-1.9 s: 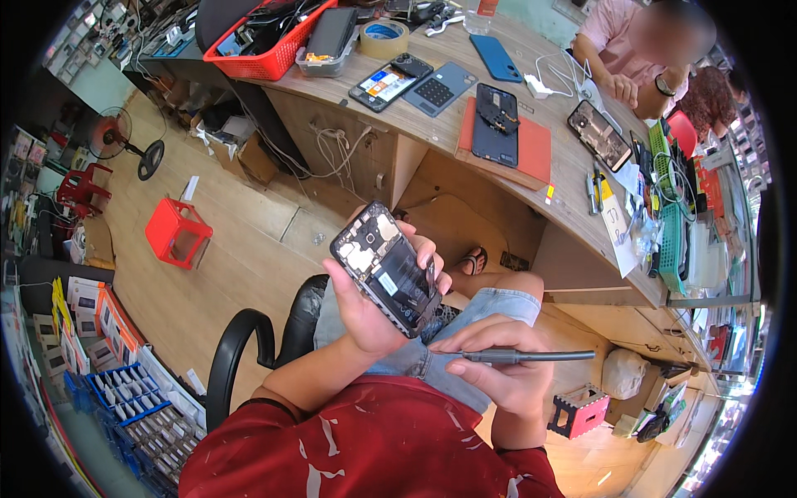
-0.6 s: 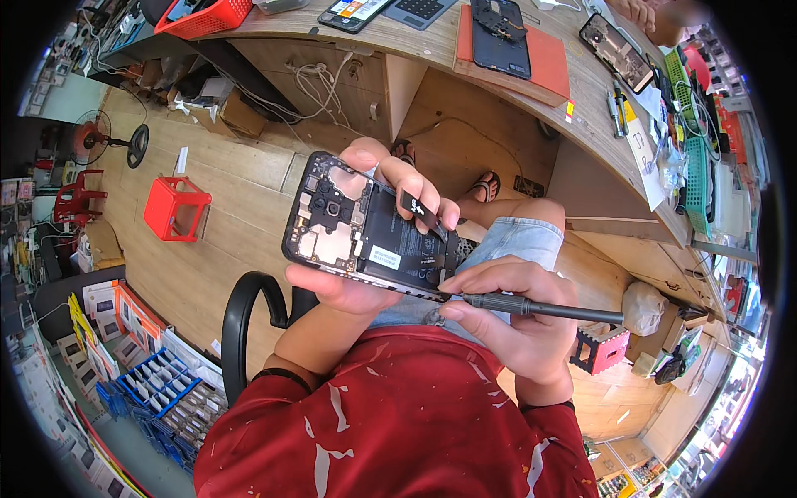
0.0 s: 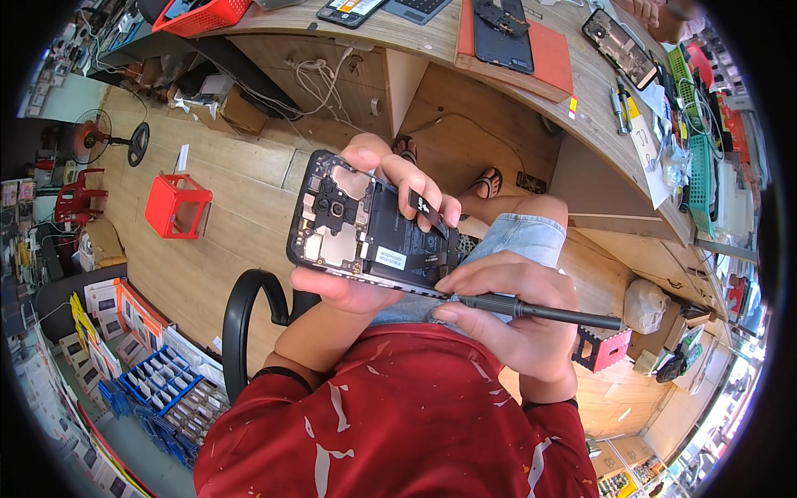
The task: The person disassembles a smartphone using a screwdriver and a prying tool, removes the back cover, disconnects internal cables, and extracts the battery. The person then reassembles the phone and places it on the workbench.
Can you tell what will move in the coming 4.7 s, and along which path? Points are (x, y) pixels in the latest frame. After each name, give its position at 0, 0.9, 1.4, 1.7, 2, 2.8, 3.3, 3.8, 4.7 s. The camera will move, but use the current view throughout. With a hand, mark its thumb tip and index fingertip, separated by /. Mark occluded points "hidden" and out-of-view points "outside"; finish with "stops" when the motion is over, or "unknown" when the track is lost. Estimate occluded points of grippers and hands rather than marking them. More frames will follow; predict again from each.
opened smartphone with exposed battery: (374, 227) (366, 235) (368, 233) (362, 241) (357, 251) (350, 262) (356, 249) (366, 257) (376, 259)
long dark gray prying tool: (533, 310) (468, 401) (489, 392) (472, 399) (468, 405) (462, 416) (514, 341) (506, 348) (507, 326)
left hand: (263, 297)/(355, 154) (267, 315)/(334, 170) (269, 306)/(341, 172) (271, 328)/(323, 184) (262, 324)/(310, 196) (258, 355)/(300, 210) (258, 332)/(325, 176) (291, 350)/(346, 190) (301, 360)/(356, 191)
right hand: (442, 312)/(461, 289) (423, 302)/(447, 303) (428, 310)/(448, 304) (429, 300)/(445, 305) (427, 301)/(442, 308) (422, 310)/(436, 318) (425, 331)/(443, 308) (407, 340)/(427, 319) (416, 333)/(431, 311)

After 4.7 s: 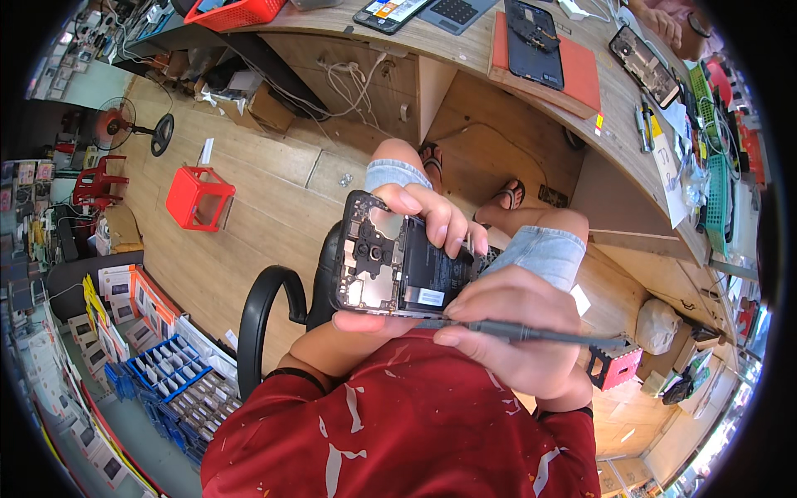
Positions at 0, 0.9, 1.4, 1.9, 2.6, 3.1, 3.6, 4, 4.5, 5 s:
opened smartphone with exposed battery: (408, 261) (397, 264) (395, 280) (419, 244) (451, 244) (466, 321) (448, 303) (429, 254) stops
long dark gray prying tool: (529, 334) (480, 421) (459, 434) (456, 416) (653, 183) (640, 126) (619, 131) stops
left hand: (325, 357)/(394, 193) (329, 366)/(368, 216) (344, 375)/(366, 220) (320, 263)/(424, 171) (454, 223)/(489, 203) (468, 325)/(514, 311) (451, 289)/(502, 286) (431, 234)/(464, 229) stops
right hand: (443, 336)/(459, 315) (421, 332)/(434, 332) (415, 336)/(425, 345) (405, 334)/(432, 318) (628, 184)/(633, 211) (632, 135)/(649, 149) (628, 105)/(645, 114) outside outside outside

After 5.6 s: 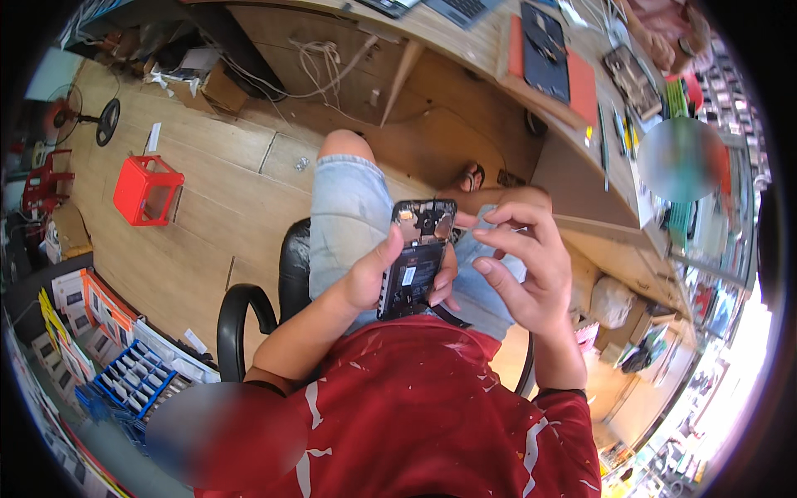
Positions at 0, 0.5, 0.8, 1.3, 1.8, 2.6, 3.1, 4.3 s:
opened smartphone with exposed battery: (416, 258) (456, 290) (475, 294) (479, 297) (479, 302) (476, 297) stops
left hand: (386, 219)/(468, 222) (413, 233)/(501, 245) (431, 230)/(523, 260) (443, 235)/(519, 277) (450, 238)/(522, 279) (470, 242)/(513, 250) (474, 253)/(515, 263) (481, 257)/(508, 267)
right hand: (476, 267)/(476, 237) (491, 306)/(501, 288) (505, 306)/(521, 287) (509, 321)/(516, 291) (505, 307)/(517, 293) (500, 331)/(507, 299) (503, 328)/(504, 298) (497, 327)/(509, 307)

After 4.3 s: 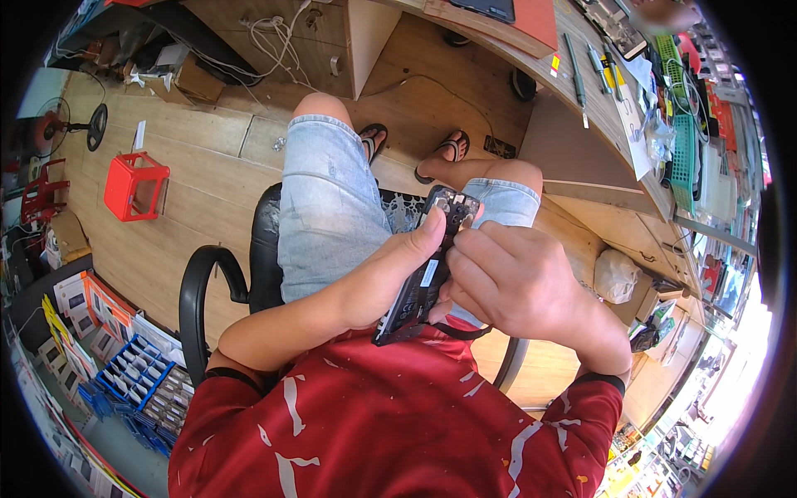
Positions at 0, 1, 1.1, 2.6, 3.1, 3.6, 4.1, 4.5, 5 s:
opened smartphone with exposed battery: (427, 264) (413, 269) (413, 269) (406, 260) stops
left hand: (425, 205)/(475, 223) (408, 205)/(468, 221) (407, 205)/(466, 220) (392, 196)/(461, 233) (399, 194)/(458, 212) (407, 200)/(456, 211) (401, 204)/(462, 243) (402, 199)/(446, 283) (398, 196)/(445, 279)
right hand: (457, 293)/(468, 268) (452, 301)/(458, 264) (451, 302)/(458, 265) (447, 273)/(446, 248) (443, 299)/(450, 259) (432, 299)/(443, 270) (440, 292)/(453, 270) (443, 278)/(454, 261) (454, 268)/(455, 252)

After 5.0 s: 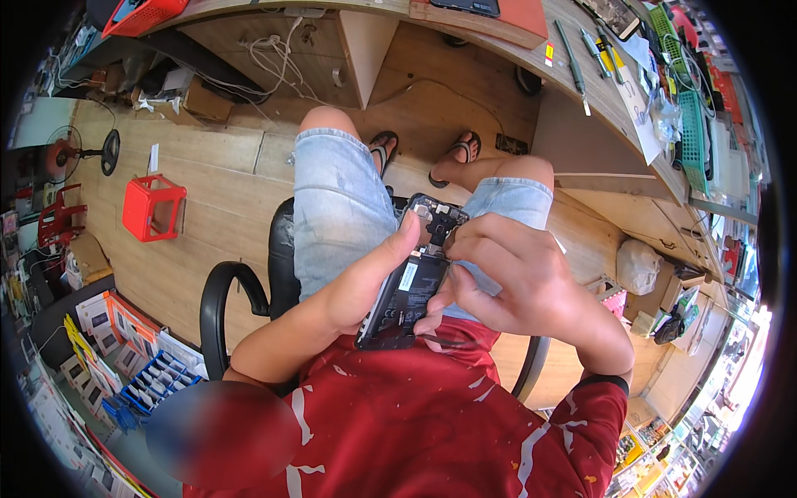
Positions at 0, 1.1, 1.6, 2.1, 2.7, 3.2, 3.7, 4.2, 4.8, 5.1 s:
left hand: (400, 202)/(453, 283) (398, 207)/(455, 267) (403, 209)/(456, 272) (400, 211)/(457, 275) (403, 205)/(447, 284) (405, 214)/(457, 276) (406, 218)/(442, 294) (405, 222)/(441, 299) (396, 225)/(452, 290) (393, 227)/(451, 284)
right hand: (462, 271)/(461, 255) (449, 269)/(459, 258) (451, 268)/(463, 262) (448, 270)/(458, 259) (456, 268)/(465, 260) (454, 274)/(465, 267) (461, 274)/(475, 270) (469, 272)/(482, 268) (473, 272)/(488, 269) (475, 270)/(492, 268)

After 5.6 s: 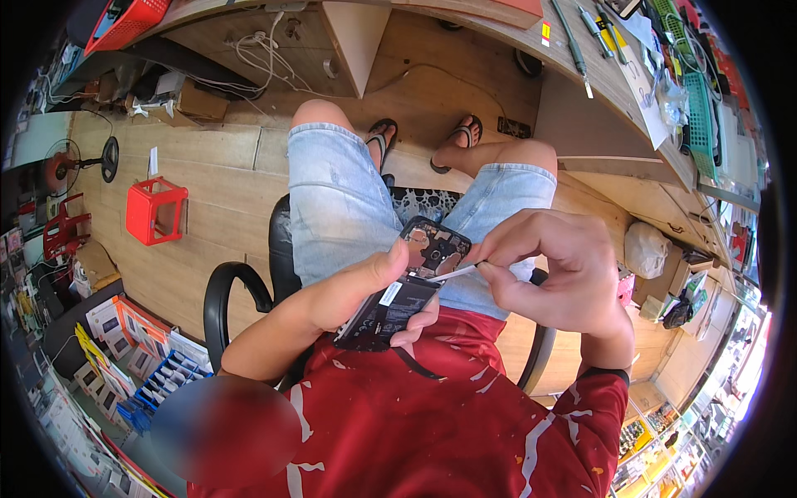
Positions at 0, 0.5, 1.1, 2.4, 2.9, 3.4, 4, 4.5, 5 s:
opened smartphone with exposed battery: (403, 286) (404, 291) (406, 297) (404, 301) (397, 299) (394, 299) (387, 300) (381, 299) (375, 302)
white battery adhesive strip: (455, 274) (468, 278) (490, 278) (524, 273) (530, 264) (539, 260) (540, 255) stops
left hand: (386, 231)/(456, 274) (396, 239)/(466, 262) (400, 246)/(469, 272) (406, 254)/(466, 287) (396, 252)/(445, 297) (397, 250)/(416, 324) (393, 251)/(437, 290) (387, 252)/(432, 290) (383, 255)/(425, 296)
right hand: (488, 265)/(505, 265) (515, 266)/(530, 265) (553, 266)/(570, 259) (617, 241)/(635, 231) (636, 223)/(648, 219) (660, 209)/(665, 207) (675, 192)/(677, 193) (681, 182)/(682, 185) (684, 177)/(685, 180)

